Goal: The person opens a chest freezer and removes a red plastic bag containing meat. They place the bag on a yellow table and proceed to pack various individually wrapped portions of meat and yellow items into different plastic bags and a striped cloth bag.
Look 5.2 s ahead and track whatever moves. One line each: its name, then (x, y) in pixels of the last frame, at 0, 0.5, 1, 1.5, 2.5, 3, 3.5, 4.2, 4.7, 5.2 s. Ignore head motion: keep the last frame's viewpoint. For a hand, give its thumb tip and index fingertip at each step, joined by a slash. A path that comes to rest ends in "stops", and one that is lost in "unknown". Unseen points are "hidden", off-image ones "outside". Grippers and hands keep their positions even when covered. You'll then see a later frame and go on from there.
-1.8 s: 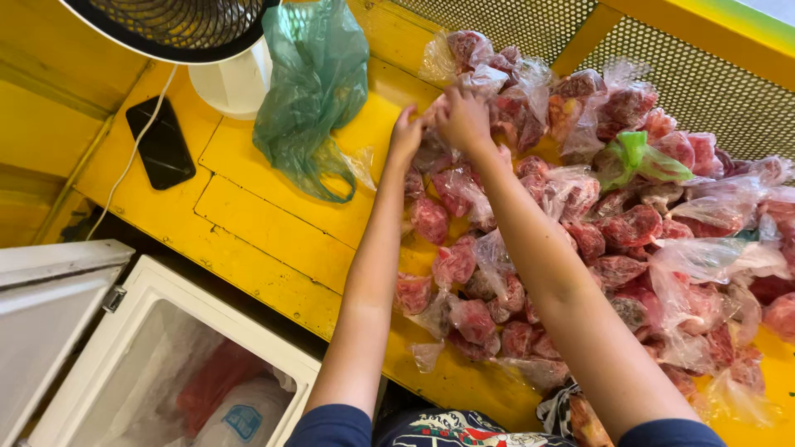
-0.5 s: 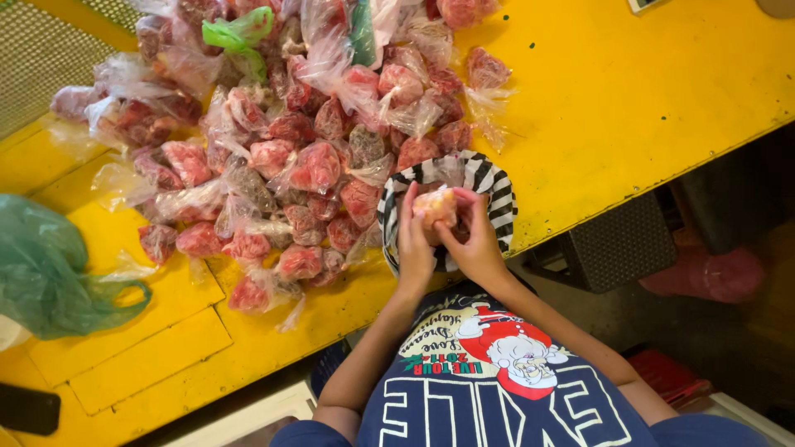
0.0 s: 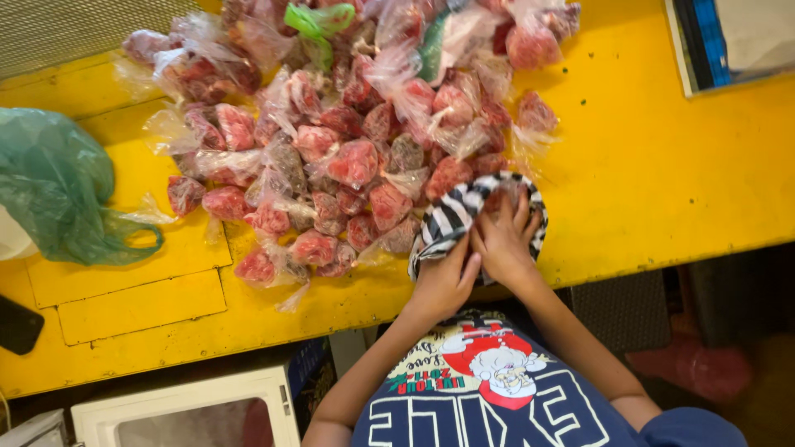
black and white striped bag: (478, 226) (473, 239) (473, 239) (473, 239) (471, 213) (447, 224) (433, 217) (433, 217) (433, 217) (469, 196)
wrapped orange-yellow food portion: hidden hidden outside (384, 59) (465, 198) (449, 220) (449, 220) hidden hidden hidden
wrapped yellow food portion: hidden hidden hidden hidden hidden hidden hidden (251, 50) (440, 168) (478, 184)
left hand: (481, 260)/(474, 224) (313, 88)/(334, 72) (350, 20)/(323, 2) (383, 94)/(365, 61) (446, 208)/(437, 191) (377, 217)/(385, 207) (235, 77)/(238, 63) (207, 59)/(230, 42) (416, 183)/(420, 156) (456, 177)/(461, 145)
right hand: (471, 231)/(475, 219) (412, 98)/(397, 85) outside (391, 44)/(385, 22) (462, 230)/(474, 171) (471, 251)/(447, 166) (268, 90)/(257, 72) (256, 53)/(266, 31) (418, 179)/(435, 138) (475, 208)/(486, 166)

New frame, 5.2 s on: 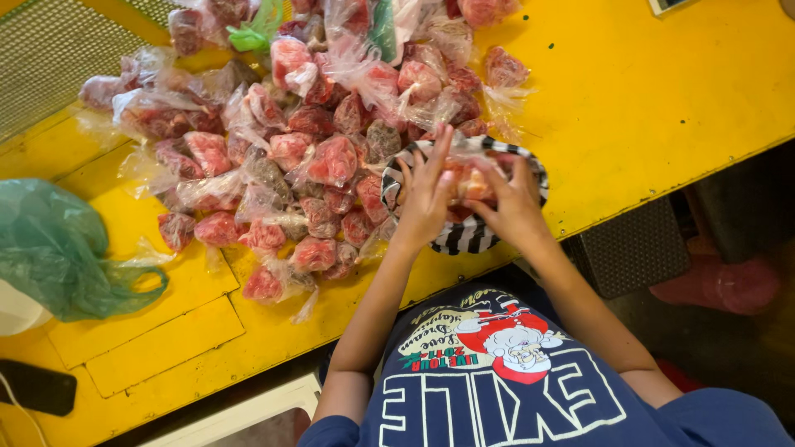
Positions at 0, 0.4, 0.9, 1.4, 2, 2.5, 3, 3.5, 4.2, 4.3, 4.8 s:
black and white striped bag: (465, 196) (492, 192) (486, 219) (454, 214) (440, 233) (440, 233) (440, 233) (440, 233) (473, 190) (475, 191) (455, 219)
wrapped yellow food portion: (472, 183) (499, 186) hidden hidden hidden hidden hidden hidden hidden hidden hidden
large wrapped yellow food portion: (130, 107) (130, 107) (130, 107) (130, 107) (130, 107) (130, 121) (105, 143) (354, 154) (460, 188) (464, 192) (413, 233)
left hand: (448, 181)/(447, 144) (405, 231)/(400, 206) (371, 259)/(372, 249) (439, 247)/(419, 199) (224, 216)/(208, 200) (135, 132)/(111, 127) (135, 174)/(57, 159) (356, 193)/(307, 169) (463, 194)/(439, 184) (464, 191)/(439, 181) (324, 235)/(324, 216)
right hand: (473, 207)/(478, 161) (522, 239)/(502, 148) (518, 270)/(496, 156) (482, 248)/(459, 192) (237, 211)/(213, 188) (135, 133)/(122, 101) (129, 152)/(90, 102) (379, 178)/(379, 92) (460, 183)/(465, 172) (462, 180)/(462, 173) (369, 236)/(345, 213)

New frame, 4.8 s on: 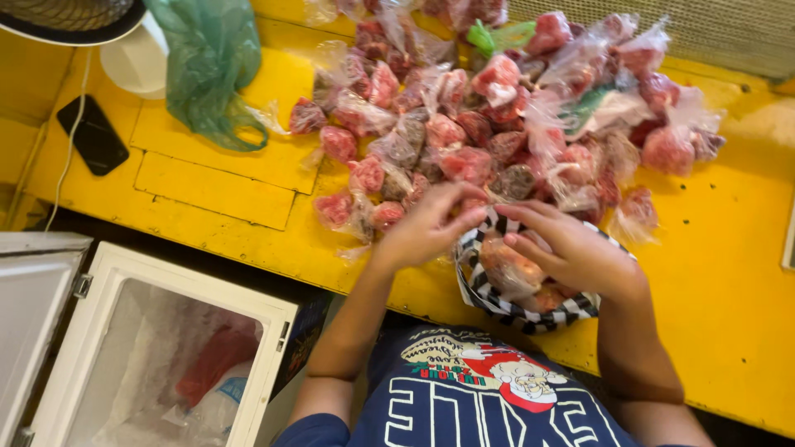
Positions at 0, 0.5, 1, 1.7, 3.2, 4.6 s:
wrapped pale yellow food portion: hidden hidden (416, 41) (523, 192) (536, 268) (536, 268)
wrapped pink meat portion: hidden hidden hidden hidden (684, 94) (706, 73)
green and white plastic bag: (602, 112) (602, 112) (602, 112) hidden (634, 101) (621, 92)
left hand: (482, 213)/(483, 198) (402, 44)/(396, 27) (399, 25)/(385, 18) (491, 176)/(494, 156) (620, 108)/(623, 76) (683, 185)/(686, 142)
right hand: (515, 241)/(502, 209) (408, 26)/(408, 17) (405, 19)/(410, 29) (538, 181)/(528, 151) (624, 108)/(650, 69) (756, 180)/(683, 169)

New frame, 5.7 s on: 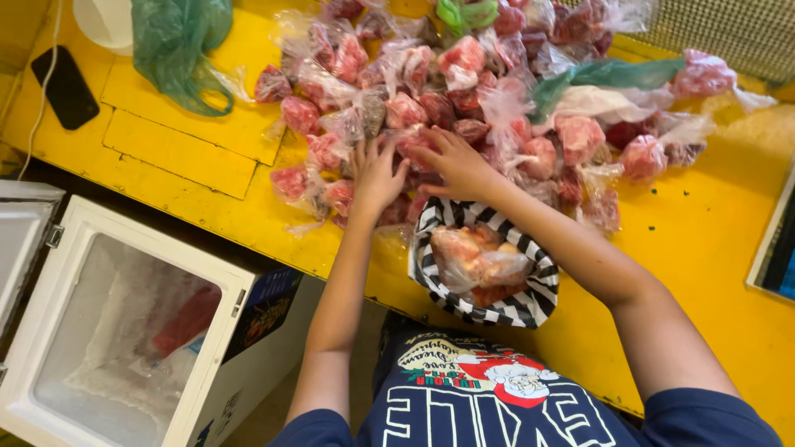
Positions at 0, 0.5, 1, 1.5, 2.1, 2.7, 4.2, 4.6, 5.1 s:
black and white striped bag: (484, 263) (484, 263) (484, 263) (484, 263) (484, 263) (484, 263) (484, 263) (492, 288) (514, 289)
wrapped red meat portion: (416, 145) (435, 125) (475, 65) (541, 79) (541, 79) (541, 79) (541, 79) (541, 79) hidden
wrapped pink meat portion: (404, 112) (404, 112) (404, 112) (400, 117) (384, 134) hidden hidden hidden hidden
left hand: (411, 161)/(401, 137) (395, 134)/(397, 103) (313, 102)/(309, 77) (353, 130)/(347, 99) (301, 86)/(307, 68) (312, 119)/(287, 76) (495, 148)/(517, 114) (451, 245)/(441, 212) (471, 274)/(471, 256)
right hand: (430, 185)/(414, 145) (451, 111)/(419, 113) (429, 81)/(434, 45) (354, 122)/(353, 94) (510, 82)/(496, 84) (430, 111)/(448, 71) (567, 203)/(600, 184) (525, 319)/(572, 293) (619, 356)/(620, 331)

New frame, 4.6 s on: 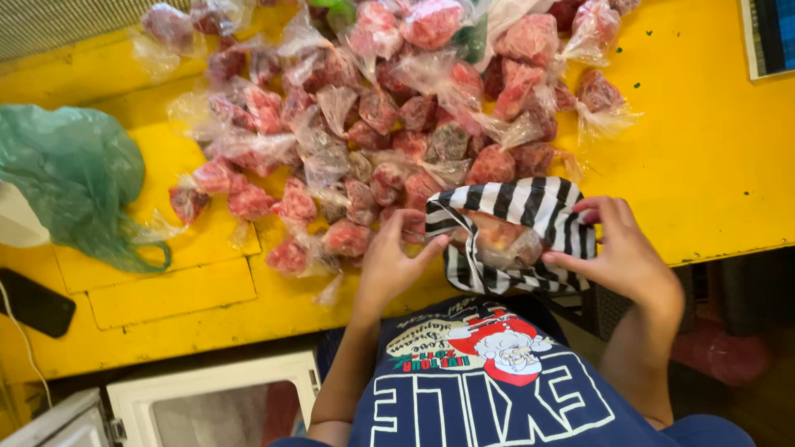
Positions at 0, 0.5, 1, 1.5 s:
black and white striped bag: (509, 236) (531, 224) (537, 242) (570, 222)
left hand: (446, 240)/(419, 214) (480, 252)/(470, 236) (577, 304)/(553, 261) (573, 342)/(526, 286)
right hand: (554, 257)/(580, 205) (659, 235)/(645, 212) (649, 254)/(662, 224) (736, 217)/(760, 208)

